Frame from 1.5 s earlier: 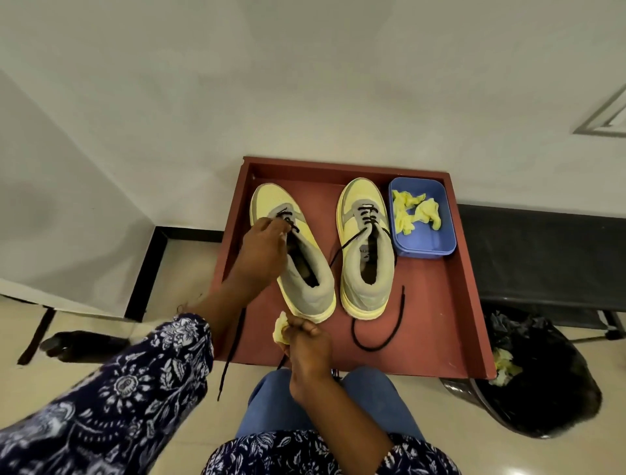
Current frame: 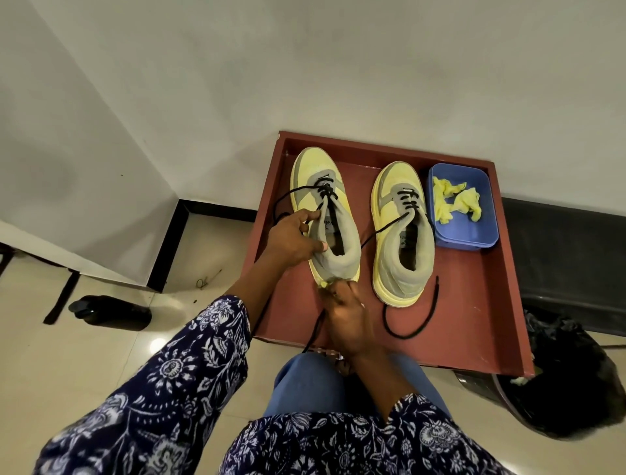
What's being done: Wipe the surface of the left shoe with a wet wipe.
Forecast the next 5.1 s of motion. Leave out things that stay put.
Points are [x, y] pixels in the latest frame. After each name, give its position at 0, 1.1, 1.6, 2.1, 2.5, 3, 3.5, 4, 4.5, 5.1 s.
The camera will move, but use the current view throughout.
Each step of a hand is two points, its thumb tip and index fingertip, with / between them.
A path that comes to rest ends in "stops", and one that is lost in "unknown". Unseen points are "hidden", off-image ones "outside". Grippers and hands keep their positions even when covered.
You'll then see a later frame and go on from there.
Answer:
yellow and grey sneaker: [326, 217] [326, 220] [326, 219] [325, 220] [327, 222] [327, 225] [312, 228] [314, 226] [323, 235] [318, 232]
crumpled yellow wet wipe: [328, 286] [351, 281] [345, 277] [362, 258] [352, 287] [345, 282] [333, 258] [335, 258] [339, 285] [345, 221]
left hand: [330, 249]/[321, 217] [328, 247]/[323, 216] [327, 247]/[322, 216] [326, 248]/[322, 216] [314, 245]/[315, 218] [313, 253]/[310, 219] [288, 247]/[284, 218] [293, 247]/[289, 221] [299, 257]/[294, 231] [297, 259]/[296, 230]
right hand: [327, 295]/[328, 295] [361, 279]/[360, 270] [344, 287]/[336, 282] [361, 259]/[363, 249] [352, 290]/[351, 281] [345, 283]/[342, 269] [330, 263]/[327, 247] [333, 269]/[329, 248] [338, 287]/[337, 272] [346, 231]/[342, 214]

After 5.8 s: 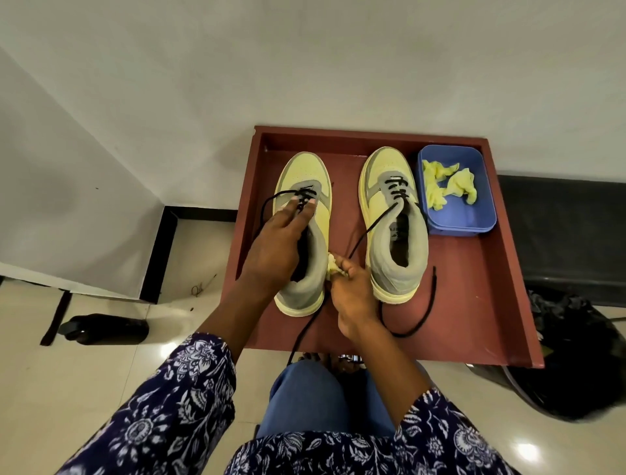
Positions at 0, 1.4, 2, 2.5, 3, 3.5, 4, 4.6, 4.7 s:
yellow and grey sneaker: [304, 233] [303, 232] [303, 232] [301, 232] [300, 232] [300, 232] [302, 232] [296, 244] [297, 245]
crumpled yellow wet wipe: [334, 265] [327, 240] [316, 225] [324, 206] [324, 173] [333, 193] [331, 245] [329, 204] [328, 188]
left hand: [291, 230]/[308, 196] [289, 236]/[305, 206] [291, 236]/[306, 206] [296, 238]/[307, 207] [293, 236]/[309, 207] [291, 239]/[309, 208] [294, 245]/[308, 210] [283, 246]/[305, 225] [283, 246]/[306, 225]
right hand: [331, 277]/[322, 253] [328, 244]/[325, 230] [325, 229]/[315, 216] [334, 211]/[328, 200] [337, 177]/[330, 168] [338, 208]/[334, 193] [330, 264]/[311, 253] [341, 210]/[330, 200] [340, 195]/[331, 186]

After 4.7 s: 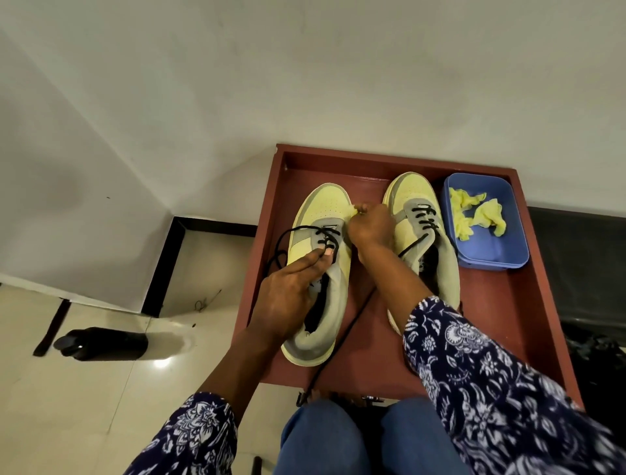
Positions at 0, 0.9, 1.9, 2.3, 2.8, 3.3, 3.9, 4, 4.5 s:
crumpled yellow wet wipe: [351, 213] [297, 217] [339, 187] [313, 199] [295, 228] [326, 190] [349, 211] [352, 227] [353, 259]
right hand: [365, 221]/[354, 210] [311, 208]/[294, 213] [349, 192]/[336, 185] [324, 197]/[307, 190] [301, 215]/[284, 227] [340, 191]/[321, 179] [352, 228]/[349, 202] [356, 241]/[349, 214] [360, 266]/[354, 241]

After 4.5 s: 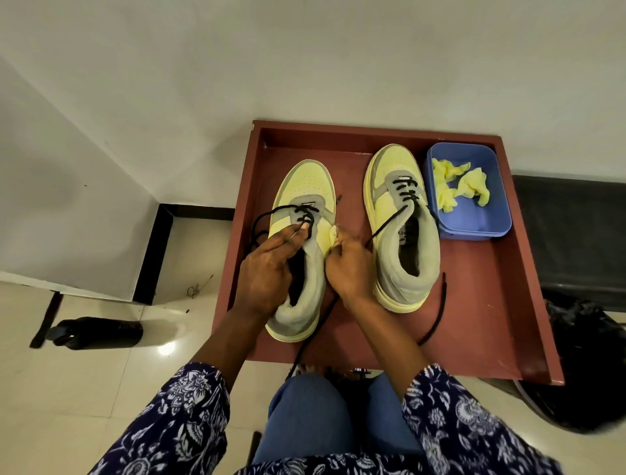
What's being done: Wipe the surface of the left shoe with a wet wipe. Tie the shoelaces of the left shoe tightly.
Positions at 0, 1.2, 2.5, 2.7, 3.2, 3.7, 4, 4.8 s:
crumpled yellow wet wipe: [334, 235] [327, 289] [461, 196] [478, 198] [486, 206] [487, 180] [483, 190] [470, 217]
left hand: [279, 251]/[303, 226] [279, 252]/[300, 226] [455, 207]/[455, 193] [464, 209]/[469, 196] [479, 228]/[487, 232] [482, 202]/[477, 172] [425, 181]/[406, 145] [291, 231]/[285, 244]
right hand: [341, 242]/[335, 217] [329, 306]/[319, 303] [472, 204]/[468, 189] [488, 208]/[479, 197] [483, 227]/[467, 221] [494, 200]/[486, 179] [427, 181]/[415, 166] [313, 218]/[317, 229]

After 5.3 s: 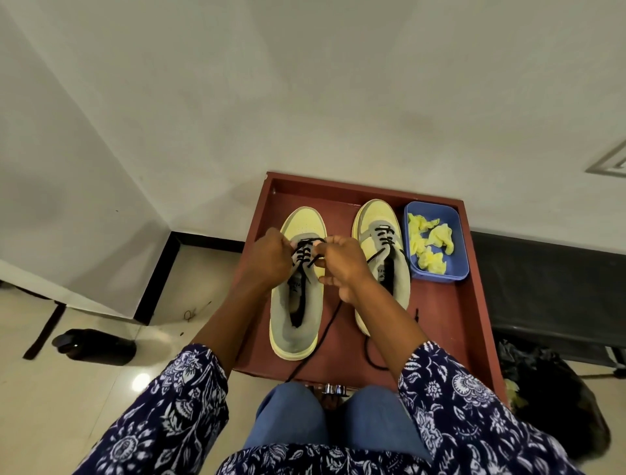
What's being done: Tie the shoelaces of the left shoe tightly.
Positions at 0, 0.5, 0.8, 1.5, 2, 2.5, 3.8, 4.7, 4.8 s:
black shoelace: [304, 252] [296, 253] [294, 255] [288, 249] [292, 248] [296, 249] [316, 214] [336, 215] [334, 212]
left hand: [292, 240]/[286, 247] [289, 232]/[290, 236] [287, 232]/[288, 238] [282, 235]/[282, 241] [288, 237]/[289, 242] [297, 240]/[300, 244] [309, 230]/[311, 233] [331, 206]/[333, 218] [326, 201]/[328, 212]
right hand: [313, 248]/[315, 249] [294, 238]/[307, 251] [289, 244]/[293, 248] [294, 232]/[291, 232] [300, 223]/[306, 236] [288, 220]/[317, 248] [301, 145]/[292, 169] [342, 129]/[321, 136] [340, 132]/[320, 138]

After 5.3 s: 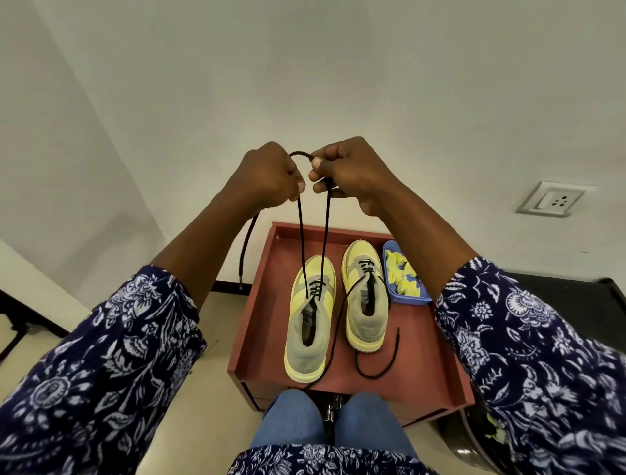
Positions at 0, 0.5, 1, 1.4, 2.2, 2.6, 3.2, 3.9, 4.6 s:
black shoelace: [314, 220] [318, 176] [319, 163] [325, 161] [326, 162] [319, 216] [313, 284] [314, 295] [316, 284]
left hand: [300, 182]/[304, 185] [320, 101]/[315, 98] [318, 43]/[295, 20] [331, 22]/[332, 28] [329, 26]/[335, 26] [304, 102]/[305, 103] [263, 254]/[262, 256] [293, 293]/[290, 308] [313, 285]/[315, 283]
right hand: [316, 161]/[307, 163] [324, 97]/[318, 107] [335, 35]/[329, 48] [339, 27]/[338, 37] [336, 34]/[338, 33] [341, 114]/[340, 124] [338, 238]/[336, 240] [326, 288]/[337, 294] [319, 285]/[315, 285]

